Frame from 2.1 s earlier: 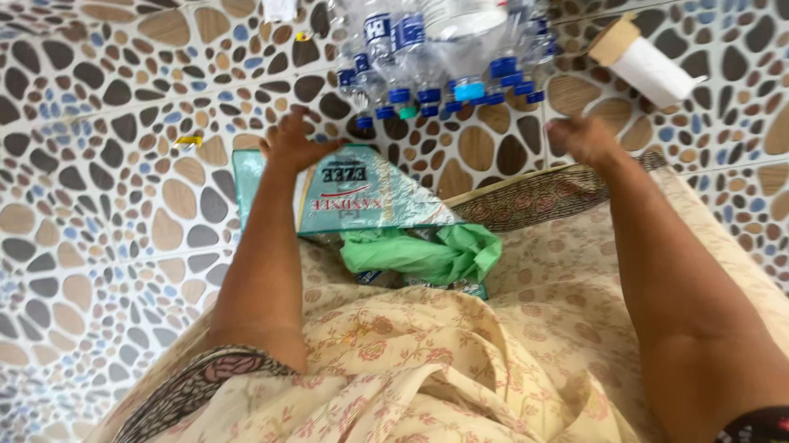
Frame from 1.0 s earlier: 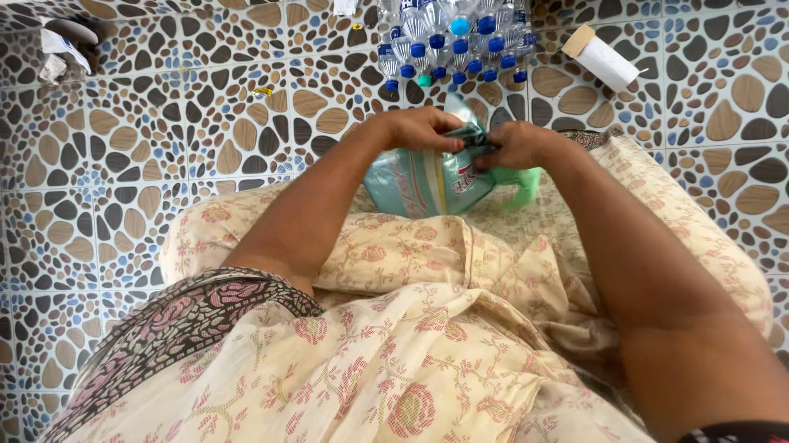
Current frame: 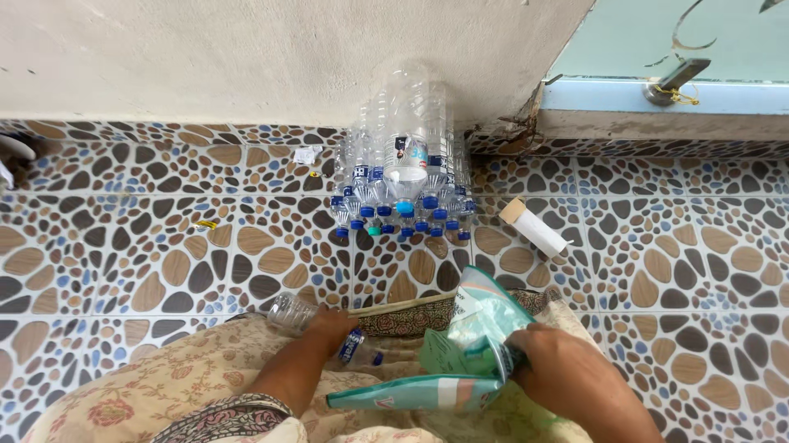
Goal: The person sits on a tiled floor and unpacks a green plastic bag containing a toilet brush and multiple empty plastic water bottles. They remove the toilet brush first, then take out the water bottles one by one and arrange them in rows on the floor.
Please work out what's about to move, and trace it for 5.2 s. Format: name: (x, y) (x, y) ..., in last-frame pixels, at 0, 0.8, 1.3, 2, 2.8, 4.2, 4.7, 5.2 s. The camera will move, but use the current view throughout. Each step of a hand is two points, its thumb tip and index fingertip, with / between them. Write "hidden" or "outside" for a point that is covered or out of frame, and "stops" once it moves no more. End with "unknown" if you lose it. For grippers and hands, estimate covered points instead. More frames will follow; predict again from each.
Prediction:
teal plastic package: (456, 363) (423, 380) (308, 361) stops
clear Swathi bottle with blue cap: (320, 327) (258, 235) (341, 328) (432, 222) (456, 251) (471, 301) (476, 294) (540, 195)
left hand: (330, 348)/(352, 327) (301, 280)/(230, 184) (337, 370)/(366, 289) (312, 275)/(274, 199) (304, 273)/(269, 201) (328, 263)/(283, 196) (328, 264)/(292, 196) (328, 275)/(299, 208)
right hand: (516, 366)/(513, 352) (472, 373)/(472, 348) (418, 350)/(436, 282) (431, 342)/(461, 333) (441, 361)/(471, 348) (503, 324)/(523, 310) (494, 322)/(511, 315) (556, 242)/(588, 226)

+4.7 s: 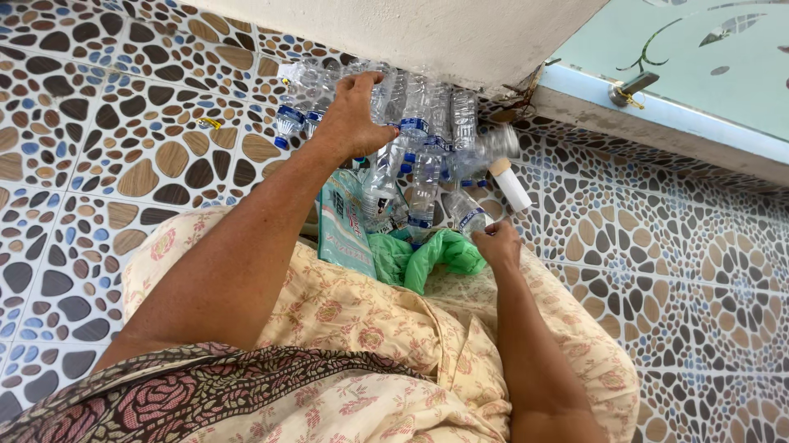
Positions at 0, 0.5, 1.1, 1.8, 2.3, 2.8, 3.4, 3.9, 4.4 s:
clear Swathi bottle with blue cap: (466, 212) (542, 130) (488, 147) (546, 140) (494, 178) (469, 87) (462, 152) (417, 73) (426, 94)
left hand: (395, 135)/(375, 75) (392, 144)/(375, 88) (387, 154)/(373, 101) (386, 157)/(375, 111) (387, 158)/(376, 114) (384, 156)/(372, 110) (384, 158)/(373, 112) (380, 161)/(369, 118) (380, 163)/(369, 121)
right hand: (478, 233)/(489, 231) (547, 164)/(569, 157) (500, 172)/(508, 153) (556, 142)/(571, 140) (515, 169)/(508, 158) (515, 92)/(516, 80) (493, 113)/(493, 113) (443, 89)/(442, 78) (457, 80)/(457, 75)

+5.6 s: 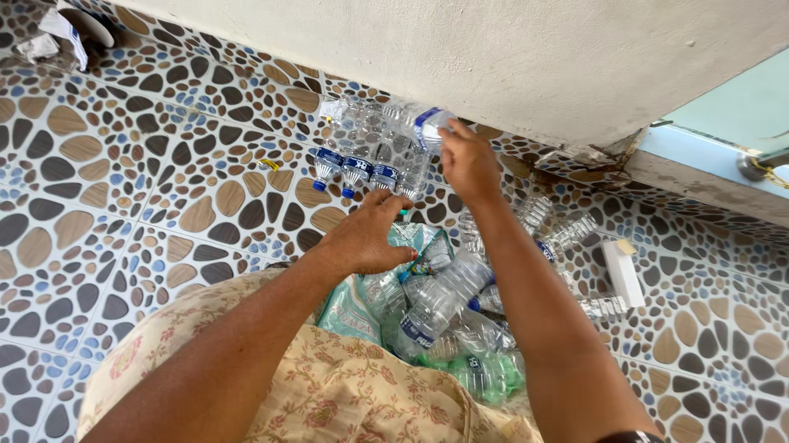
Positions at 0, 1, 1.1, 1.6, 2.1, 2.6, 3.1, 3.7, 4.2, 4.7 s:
clear Swathi bottle with blue cap: (417, 123) (491, 243) (513, 186) (507, 261) (575, 171) (552, 245) outside hidden hidden hidden
left hand: (412, 259)/(407, 202) (414, 260)/(408, 208) (416, 261)/(410, 210) (415, 262)/(411, 210) (414, 266)/(410, 214) (416, 263)/(413, 211) (420, 270)/(423, 214) (425, 295)/(434, 237) (425, 267)/(415, 223) (439, 256)/(451, 207)
right hand: (445, 148)/(438, 132) (520, 216)/(521, 206) (552, 182)/(552, 167) (515, 240)/(514, 232) (597, 187)/(603, 174) (627, 211)/(624, 211) outside/(736, 442) outside outside (628, 419)/(665, 418)

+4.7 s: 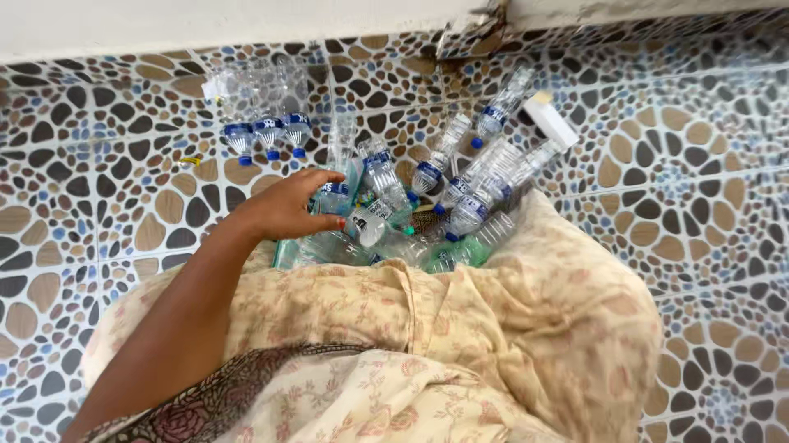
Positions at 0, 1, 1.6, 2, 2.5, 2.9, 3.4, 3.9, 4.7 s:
clear Swathi bottle with blue cap: hidden (454, 137) (430, 142) (422, 135) (422, 135) (422, 135) (422, 135) (424, 137) (389, 124)
clear bottle with green cap: (386, 182) (386, 182) (389, 205) (381, 166) (387, 151) (401, 138) (401, 138) (402, 143) hidden
small clear bottle with blue cap: (337, 162) (337, 162) (337, 162) (337, 162) (337, 162) (337, 162) (341, 147) (373, 146) (355, 142)
small clear bottle with blue cap: (438, 158) (438, 158) (438, 158) (448, 184) (446, 189) (452, 186) (453, 148) (453, 152) (411, 124)
small clear bottle with blue cap: (470, 176) (470, 176) (470, 176) (470, 176) (470, 176) (470, 176) (470, 176) (470, 176) (347, 143)
left hand: (340, 228)/(341, 179) (281, 179)/(269, 162) (398, 228)/(364, 192) (378, 171)/(354, 139) (390, 209)/(370, 167) (374, 187)/(368, 156) (355, 177)/(329, 144) (378, 178)/(369, 140) (277, 162)/(251, 139)
right hand: (607, 301)/(640, 287) (506, 170)/(506, 174) (423, 197)/(442, 191) (440, 190)/(452, 178) (424, 219)/(465, 188) (435, 206)/(477, 183) (445, 169)/(475, 145) (449, 176)/(470, 146) (378, 172)/(395, 148)

